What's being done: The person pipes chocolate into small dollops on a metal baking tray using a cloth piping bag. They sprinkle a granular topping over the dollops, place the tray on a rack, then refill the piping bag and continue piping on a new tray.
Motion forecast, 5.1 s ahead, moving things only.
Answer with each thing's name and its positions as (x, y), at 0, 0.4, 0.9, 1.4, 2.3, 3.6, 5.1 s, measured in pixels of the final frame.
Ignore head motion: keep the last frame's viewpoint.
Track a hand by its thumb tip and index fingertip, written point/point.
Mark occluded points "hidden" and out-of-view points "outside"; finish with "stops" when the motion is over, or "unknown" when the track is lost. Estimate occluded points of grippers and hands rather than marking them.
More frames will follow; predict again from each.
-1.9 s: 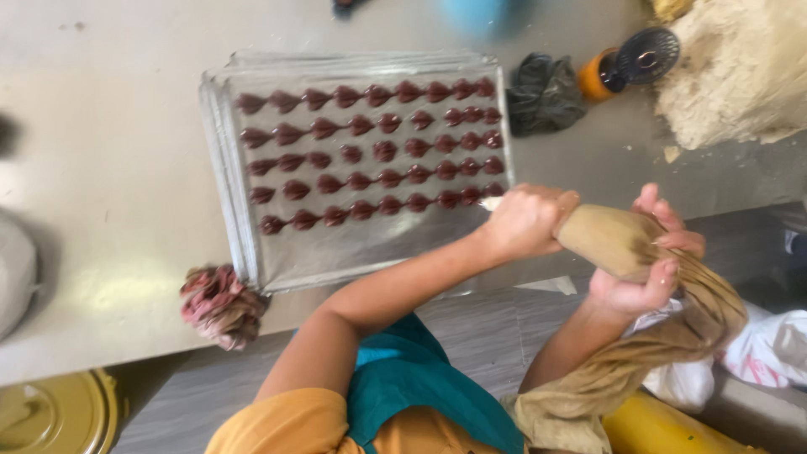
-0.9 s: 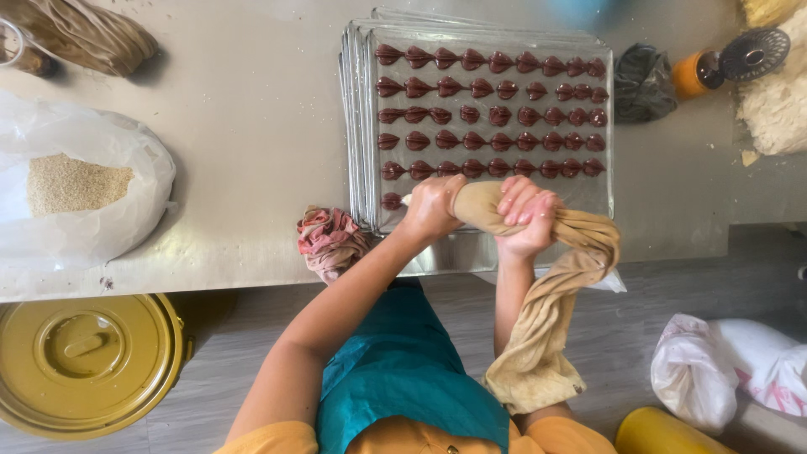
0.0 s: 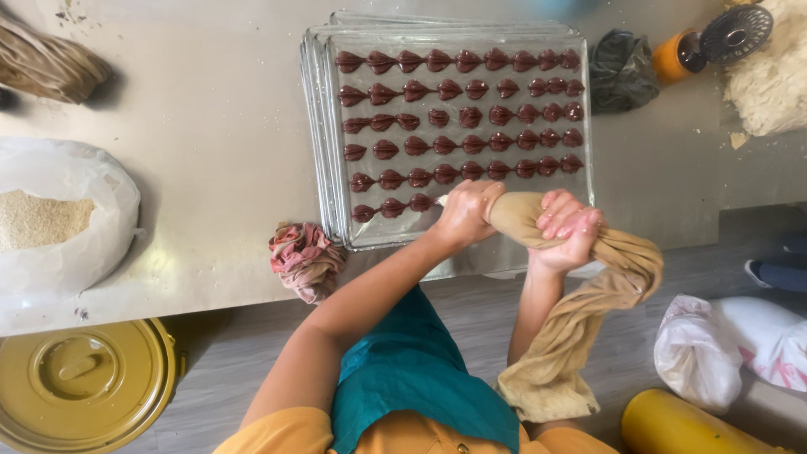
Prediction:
tan cloth piping bag: (612, 246) (643, 245) (672, 244) (694, 242) (702, 249) (774, 270) (584, 256)
left hand: (508, 218)/(496, 203) (536, 217)/(525, 202) (560, 216)/(554, 200) (585, 215)/(576, 197) (596, 217)/(585, 203) (677, 223)/(669, 208) (493, 230)/(481, 218)
right hand: (599, 213)/(569, 235) (633, 213)/(602, 232) (659, 215)/(635, 220) (693, 216)/(652, 225) (696, 213)/(660, 231) (784, 240)/(740, 249) (562, 229)/(540, 250)

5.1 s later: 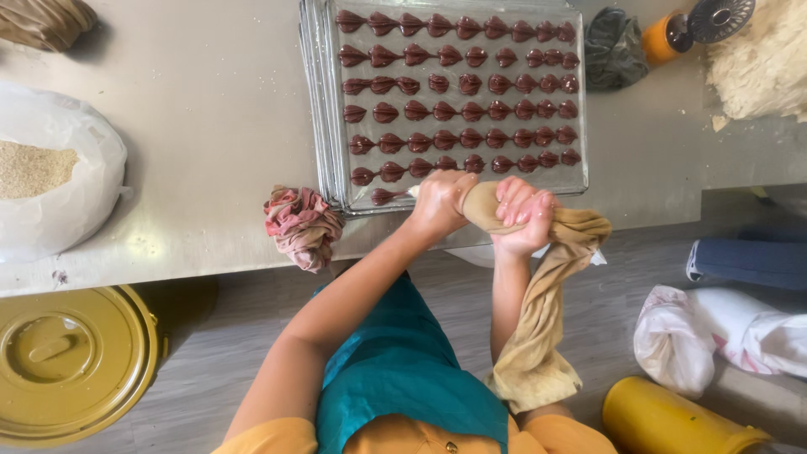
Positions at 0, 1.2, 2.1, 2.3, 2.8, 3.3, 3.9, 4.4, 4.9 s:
tan cloth piping bag: (570, 227) (641, 246) (700, 257) (713, 266) (726, 275) (788, 243) (541, 72) (360, 48) (315, 92)
left hand: (481, 204)/(470, 192) (555, 210)/(545, 198) (612, 213)/(613, 200) (626, 219)/(625, 205) (642, 225)/(641, 212) (733, 184)/(736, 173) outside (151, 57)/(126, 44) (169, 59)/(150, 41)
right hand: (548, 198)/(527, 220) (637, 209)/(606, 227) (705, 217)/(670, 233) (724, 223)/(687, 236) (738, 232)/(700, 244) outside (722, 168)/(731, 54) (652, 71)/outside (524, 26)/(492, 48)

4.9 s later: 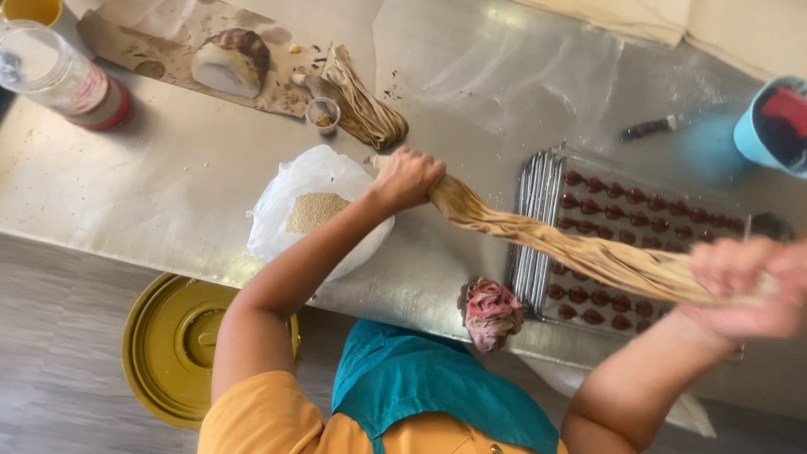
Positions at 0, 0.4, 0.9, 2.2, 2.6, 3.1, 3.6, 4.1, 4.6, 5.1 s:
tan cloth piping bag: (561, 246) (494, 232) (500, 210) (451, 197) (447, 198) (428, 185) stops
left hand: (439, 188)/(434, 175) (427, 178)/(424, 171) (423, 171)/(425, 162) (407, 151)/(422, 139) (405, 151)/(421, 140) (397, 223)/(417, 206) (323, 273)/(326, 249) (328, 276)/(322, 254) (343, 234)/(340, 221) (471, 265)/(474, 251)
right hand: (798, 279)/(759, 279) (567, 158)/(545, 153) (609, 139)/(573, 136) (431, 106)/(454, 84) (436, 131)/(474, 98) (423, 115)/(441, 76) (327, 218)/(312, 210) (315, 225)/(310, 218) (434, 186)/(430, 182) (727, 191)/(728, 189)

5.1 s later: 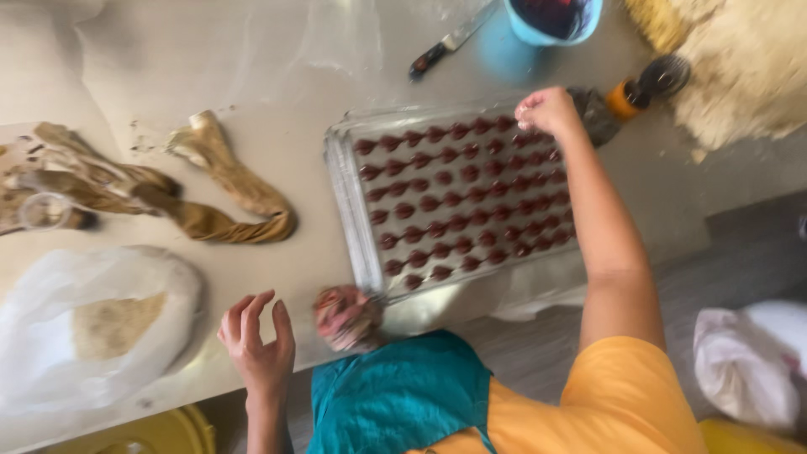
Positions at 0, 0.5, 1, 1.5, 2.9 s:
left hand: (279, 307)/(269, 295) (353, 305)/(347, 295) (345, 315)/(340, 304) (326, 327)/(319, 318) (381, 302)/(378, 292)
right hand: (517, 117)/(518, 114) (527, 116)/(525, 110) (434, 131)/(429, 128) (364, 150)/(355, 149) (501, 164)/(496, 159)

